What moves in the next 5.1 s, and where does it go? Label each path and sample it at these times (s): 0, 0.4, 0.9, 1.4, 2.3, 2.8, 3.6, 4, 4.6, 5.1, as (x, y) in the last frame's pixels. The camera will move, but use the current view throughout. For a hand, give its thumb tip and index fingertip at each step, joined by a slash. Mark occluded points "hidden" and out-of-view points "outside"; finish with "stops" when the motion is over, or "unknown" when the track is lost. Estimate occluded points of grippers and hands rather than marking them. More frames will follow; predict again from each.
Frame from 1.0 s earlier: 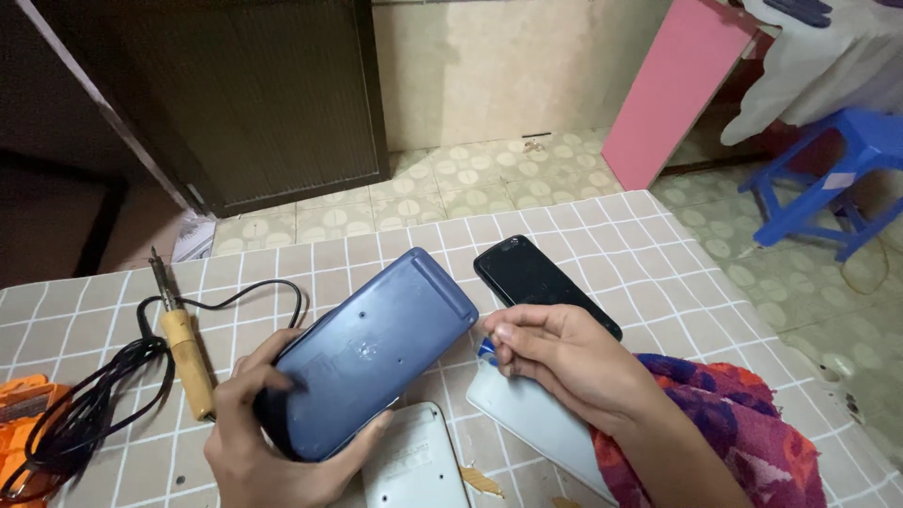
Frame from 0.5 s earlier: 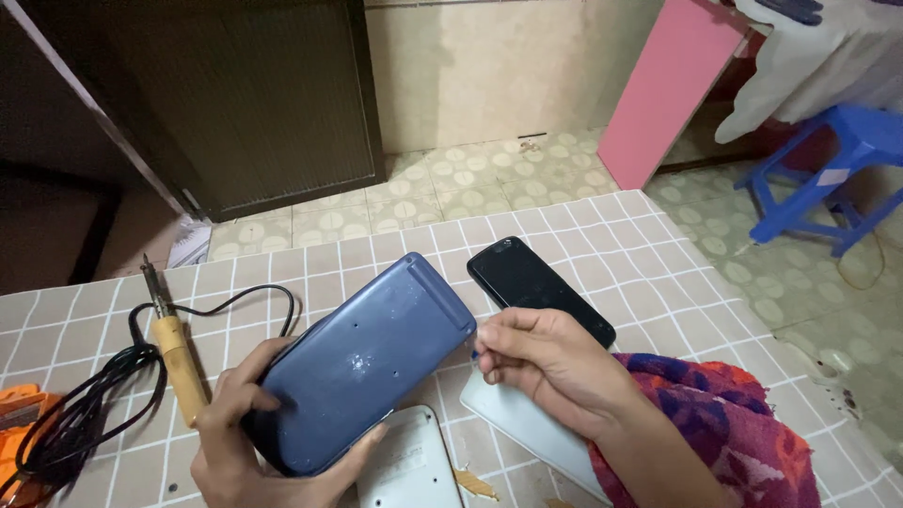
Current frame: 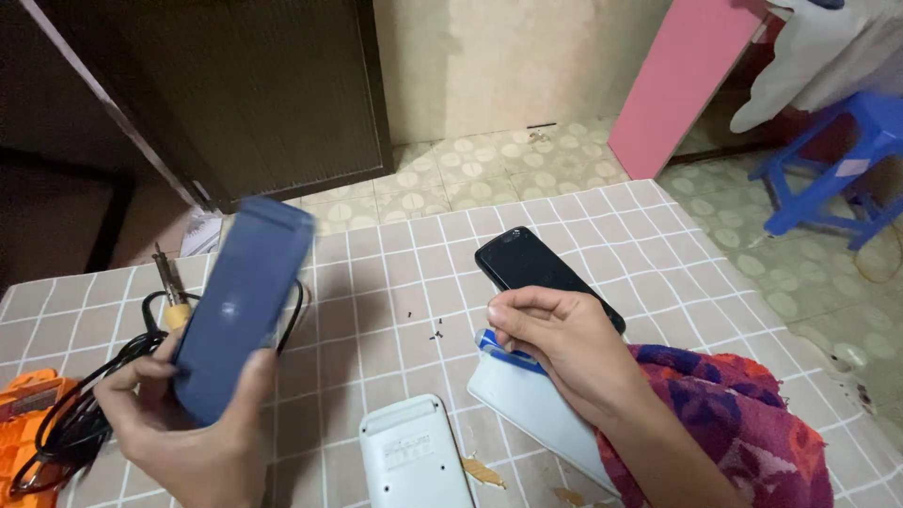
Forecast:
blue calculator: (237, 308) (384, 347) (387, 353) (340, 332) (382, 350) (389, 350) (388, 349) (380, 342) (346, 327) (343, 328)
left hand: (266, 353)/(174, 374) (405, 401)/(301, 386) (412, 408)/(316, 390) (360, 385)/(267, 366) (399, 412)/(312, 386) (410, 410)/(323, 386) (400, 412)/(313, 375) (397, 405)/(308, 365) (366, 384)/(268, 356) (362, 383)/(267, 360)
right hand: (491, 316)/(488, 304) (483, 324)/(500, 291) (480, 329)/(511, 302) (484, 318)/(479, 298) (478, 332)/(487, 326) (479, 330)/(490, 326) (483, 327)/(482, 308) (504, 297)/(481, 298) (483, 350)/(471, 322) (471, 364)/(468, 350)

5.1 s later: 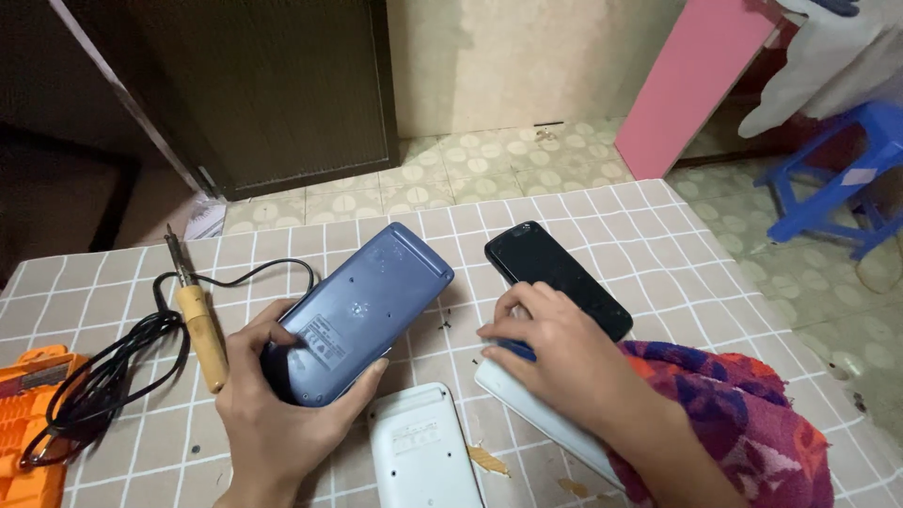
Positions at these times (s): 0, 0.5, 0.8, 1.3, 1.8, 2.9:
blue calculator: (360, 310) (367, 315) (383, 321) (390, 323) (373, 320) (406, 333)
left hand: (377, 365)/(286, 338) (385, 372)/(298, 340) (402, 380)/(313, 343) (404, 382)/(321, 344) (392, 377)/(307, 343) (420, 395)/(335, 364)
right hand: (484, 351)/(481, 337) (472, 368)/(472, 360) (471, 354)/(478, 354) (496, 303)/(490, 311) (512, 297)/(508, 300) (496, 318)/(499, 298)

